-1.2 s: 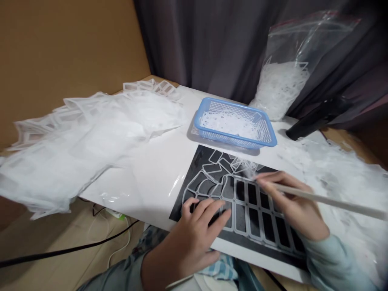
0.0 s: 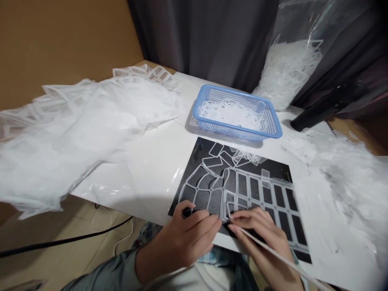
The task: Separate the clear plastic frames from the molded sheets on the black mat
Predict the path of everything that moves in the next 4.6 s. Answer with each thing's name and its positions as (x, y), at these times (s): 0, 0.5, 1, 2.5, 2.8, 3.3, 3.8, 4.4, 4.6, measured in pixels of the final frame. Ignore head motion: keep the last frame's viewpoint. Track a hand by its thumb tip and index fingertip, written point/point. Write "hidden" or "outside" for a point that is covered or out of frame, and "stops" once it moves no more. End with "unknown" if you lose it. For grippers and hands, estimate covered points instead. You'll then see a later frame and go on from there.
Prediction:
long white pick tool: (279, 257) (279, 256) (264, 261) (356, 225) (292, 206) (285, 208) (279, 230) outside (368, 224)
bunch of clear plastic frames: (231, 205) (230, 202) (231, 202) (275, 172) (249, 181) (245, 179) (244, 179) (322, 157) (282, 177)
left hand: (214, 234)/(221, 224) (217, 235)/(224, 220) (217, 233)/(223, 221) (222, 243)/(228, 226) (246, 258)/(242, 209) (245, 248)/(242, 205) (249, 250)/(240, 204) (247, 255)/(239, 205) (245, 249)/(239, 208)
right hand: (234, 226)/(234, 231) (231, 224)/(232, 230) (235, 227)/(228, 225) (287, 185)/(286, 182) (248, 195)/(246, 194) (243, 196)/(242, 197) (244, 197)/(237, 196) (326, 167)/(329, 166) (299, 188)/(298, 186)

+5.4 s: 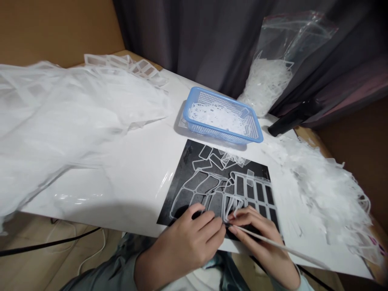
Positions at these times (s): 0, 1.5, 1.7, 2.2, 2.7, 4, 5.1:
long white pick tool: (278, 246) (283, 240) (334, 212) (287, 197) (279, 200) (313, 227) (307, 216)
bunch of clear plastic frames: (232, 206) (238, 188) (290, 164) (244, 178) (243, 183) (256, 185) (257, 177)
left hand: (220, 238)/(224, 227) (220, 236)/(220, 229) (220, 236)/(219, 231) (237, 255)/(237, 218) (246, 244)/(239, 205) stops
right hand: (233, 228)/(232, 231) (253, 200)/(247, 195) (295, 172)/(298, 171) (248, 189)/(246, 190) (243, 197)/(242, 198) (261, 198)/(259, 196) (266, 184)/(266, 183)

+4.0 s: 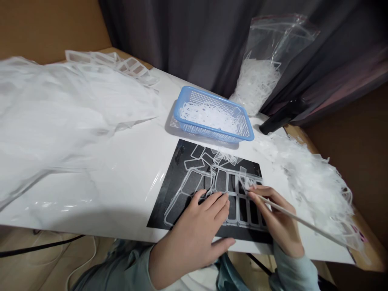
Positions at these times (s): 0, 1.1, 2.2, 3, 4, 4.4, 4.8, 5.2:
long white pick tool: (300, 221) (295, 210) (287, 247) (289, 248) (277, 259) (279, 257) (257, 262) (284, 256)
bunch of clear plastic frames: (247, 183) (248, 175) (238, 204) (239, 205) (236, 205) stops
left hand: (239, 241)/(232, 205) (238, 240)/(231, 206) (221, 251)/(225, 227) (221, 249)/(226, 226) (217, 233)/(225, 224) stops
right hand: (252, 195)/(250, 193) (257, 181)/(256, 180) (238, 224)/(238, 226) (240, 226)/(238, 228) (234, 227)/(233, 230) (233, 227)/(232, 229) (237, 229)/(229, 222) (235, 224)/(232, 225)

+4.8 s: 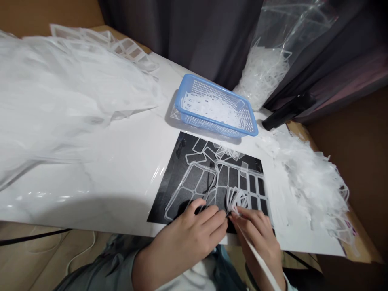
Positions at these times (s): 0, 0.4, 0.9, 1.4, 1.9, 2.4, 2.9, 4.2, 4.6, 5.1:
long white pick tool: (258, 257) (287, 252) (285, 252) (316, 246) (322, 224) (319, 239) (292, 236) (283, 226) (274, 228) (316, 227)
clear molded plastic grid sheet: (218, 188) (218, 189) (218, 189) (222, 192) (224, 195) (222, 195) stops
bunch of clear plastic frames: (236, 200) (238, 200) (238, 201) (259, 185) (265, 186) (258, 196) (245, 219) (235, 186) (233, 185) (258, 177)
left hand: (219, 230)/(226, 219) (219, 230)/(226, 221) (218, 228)/(227, 217) (216, 227)/(228, 216) (213, 230)/(224, 222) (227, 243)/(224, 221) (224, 241)/(225, 223) (234, 247)/(233, 208) (232, 244)/(231, 212) (234, 242)/(233, 211)
right hand: (238, 224)/(231, 217) (236, 220)/(234, 221) (235, 219)/(235, 223) (272, 195)/(271, 193) (274, 186)/(273, 186) (268, 203)/(267, 203) (249, 237)/(251, 243) (240, 205)/(238, 205) (232, 204)/(230, 204) (271, 188)/(270, 189)

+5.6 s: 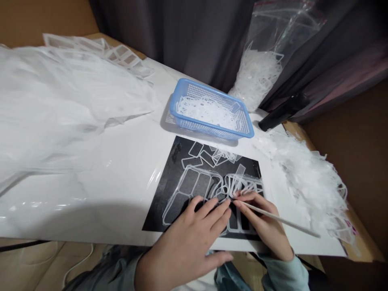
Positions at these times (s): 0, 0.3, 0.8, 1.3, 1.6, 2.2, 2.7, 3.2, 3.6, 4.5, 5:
long white pick tool: (276, 217) (273, 219) (268, 238) (347, 231) (310, 260) (287, 266) (278, 269) (283, 271) (288, 271) (272, 268) (287, 258)
bunch of clear plastic frames: (236, 186) (236, 186) (235, 185) (297, 176) (252, 205) (242, 213) (242, 212) (242, 216) (241, 215) (242, 209) (235, 209)
left hand: (235, 255)/(232, 212) (235, 256)/(231, 213) (238, 262)/(232, 214) (235, 261)/(232, 213) (230, 256)/(230, 233) (222, 249)/(228, 235) (222, 250)/(229, 235) (222, 249)/(227, 234) (221, 248)/(227, 233) (220, 245)/(227, 229) (226, 228)/(220, 227)
right hand: (236, 202)/(235, 202) (235, 204)/(233, 205) (238, 204)/(230, 202) (301, 191)/(304, 189) (253, 225)/(250, 224) (237, 236)/(237, 239) (238, 235)/(236, 233) (238, 241)/(236, 242) (237, 238)/(235, 241) (241, 232)/(236, 228) (236, 227)/(233, 231)

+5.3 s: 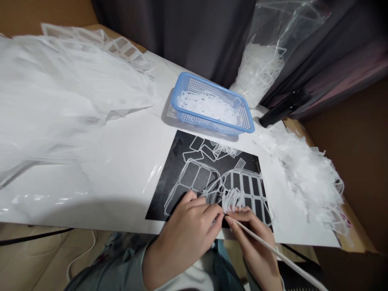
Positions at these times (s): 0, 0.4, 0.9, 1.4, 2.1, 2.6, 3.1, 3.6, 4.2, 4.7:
long white pick tool: (276, 253) (272, 253) (281, 252) (282, 253) (304, 243) (322, 235) (303, 242) (276, 244) (272, 248) (269, 246)
bunch of clear plastic frames: (232, 200) (233, 200) (234, 200) (235, 201) (259, 184) (260, 191) (253, 207) (235, 230) (231, 237) (229, 236)
left hand: (221, 213)/(219, 222) (220, 214)/(219, 224) (218, 214)/(217, 226) (219, 214)/(221, 217) (209, 216)/(213, 224) (213, 216)/(213, 224) (224, 221)/(215, 222) (219, 217)/(215, 222) (221, 212)/(213, 220) (220, 212)/(213, 222)
right hand: (229, 220)/(226, 221) (230, 219)/(227, 222) (232, 218)/(230, 219) (231, 219)/(231, 220) (260, 198)/(263, 200) (270, 200)/(271, 204) (249, 225)/(250, 228) (245, 253)/(245, 252) (245, 266)/(234, 259) (247, 276)/(235, 267)

